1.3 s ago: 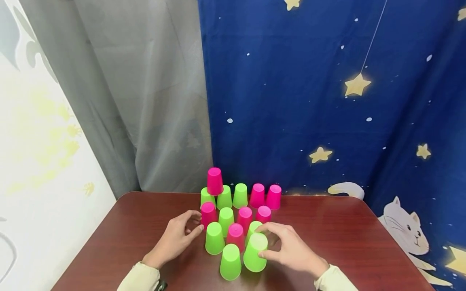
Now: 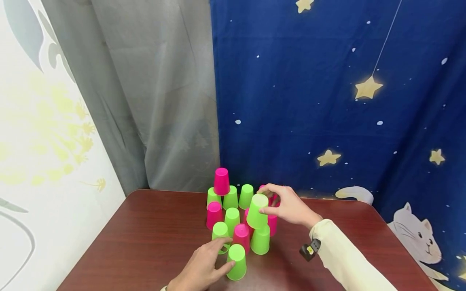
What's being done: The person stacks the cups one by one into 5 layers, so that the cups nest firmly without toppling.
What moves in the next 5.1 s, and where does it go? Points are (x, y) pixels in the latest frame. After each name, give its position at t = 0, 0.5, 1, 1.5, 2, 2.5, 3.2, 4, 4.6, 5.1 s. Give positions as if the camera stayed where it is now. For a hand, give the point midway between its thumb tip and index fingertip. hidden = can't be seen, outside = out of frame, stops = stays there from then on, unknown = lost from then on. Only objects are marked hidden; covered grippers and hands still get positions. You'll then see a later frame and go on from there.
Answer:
green plastic cup: (258, 212) (254, 195) (251, 184) (241, 179) (240, 179) (241, 178) (247, 179) stops
green plastic cup: (237, 262) (238, 262) (238, 263) (238, 262) (237, 262) (238, 263) (234, 252) (247, 201) (257, 179) (259, 181)
left hand: (230, 253) (235, 256) (235, 257) (235, 257) (235, 257) (236, 257) (231, 245) (243, 195) (255, 170) (257, 173)
right hand: (254, 204) (249, 189) (245, 179) (238, 173) (236, 174) (236, 172) (258, 180) (264, 225) (260, 231) (257, 234)

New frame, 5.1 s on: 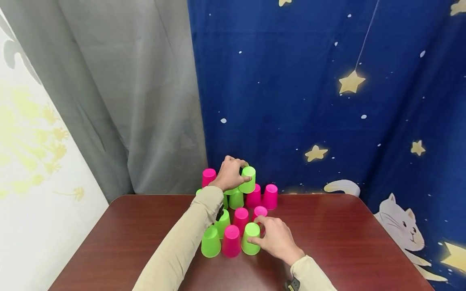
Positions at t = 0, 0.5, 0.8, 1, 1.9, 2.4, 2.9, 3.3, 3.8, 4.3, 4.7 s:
green plastic cup: (251, 238) (250, 239) (251, 239) (251, 239) (251, 237) (255, 230) (259, 217) (260, 202) (263, 188) (265, 182) (265, 181)
left hand: (245, 173) (243, 171) (244, 170) (243, 170) (210, 197) (206, 232) stops
right hand: (247, 235) (246, 234) (246, 233) (245, 232) (247, 229) (250, 222) (254, 209) (256, 194) (258, 180) (261, 175) (261, 173)

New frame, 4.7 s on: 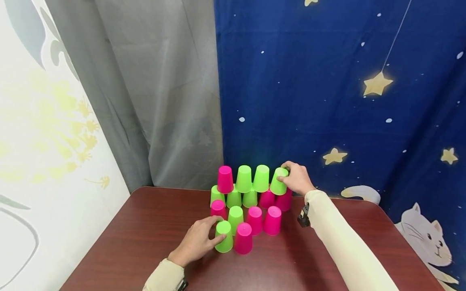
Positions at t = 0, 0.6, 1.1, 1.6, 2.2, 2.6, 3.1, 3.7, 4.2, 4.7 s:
green plastic cup: (224, 237) (224, 236) (222, 234) (222, 227) (222, 216) (225, 207) (231, 180) (232, 161) stops
left hand: (220, 229) (220, 228) (219, 226) (220, 219) (219, 208) (222, 199) (228, 172) (227, 152) (231, 149) (231, 149)
right hand: (276, 173) (276, 172) (278, 171) (282, 172) (276, 188) (270, 203) (268, 211) stops

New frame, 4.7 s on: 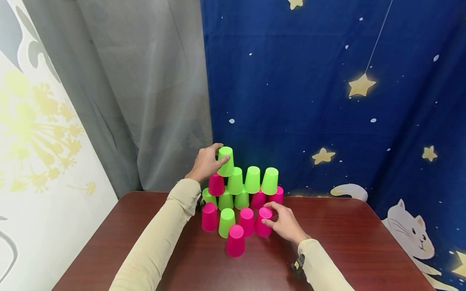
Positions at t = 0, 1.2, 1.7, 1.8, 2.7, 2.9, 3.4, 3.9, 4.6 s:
pink plastic cup: (264, 222) (263, 222) (264, 215) (264, 213) (261, 187) (257, 180) (248, 164) (244, 160) (244, 160)
left hand: (221, 151) (197, 181) (198, 209) (198, 212) (222, 239) (228, 240) (234, 241) (235, 241) (237, 244)
right hand: (259, 214) (258, 213) (261, 206) (261, 204) (257, 178) (253, 171) (244, 154) stops

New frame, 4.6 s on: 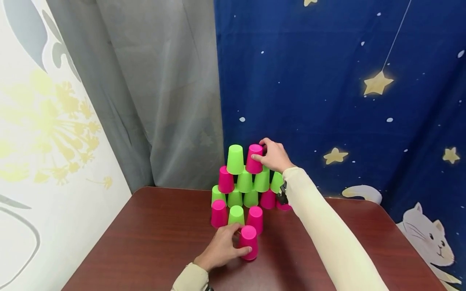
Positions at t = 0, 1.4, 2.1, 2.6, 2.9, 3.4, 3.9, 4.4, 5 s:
pink plastic cup: (248, 242) (242, 211) (254, 198) (267, 182) (272, 172) (278, 162) (276, 161) (277, 160) (273, 160)
left hand: (245, 241) (238, 208) (251, 192) (263, 176) (269, 165) (275, 154) (273, 154) (272, 152) (237, 158)
right hand: (252, 151) (257, 203) (257, 210) (253, 210) (251, 212) stops

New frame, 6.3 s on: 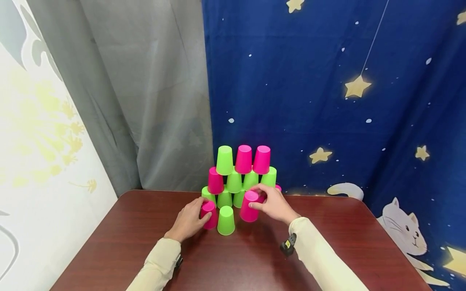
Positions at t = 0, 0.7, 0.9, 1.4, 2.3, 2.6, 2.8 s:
pink plastic cup: (250, 207) (254, 182) (255, 173) (257, 146) (256, 138) stops
right hand: (245, 199) (250, 174) (251, 163) (253, 136) (253, 127) stops

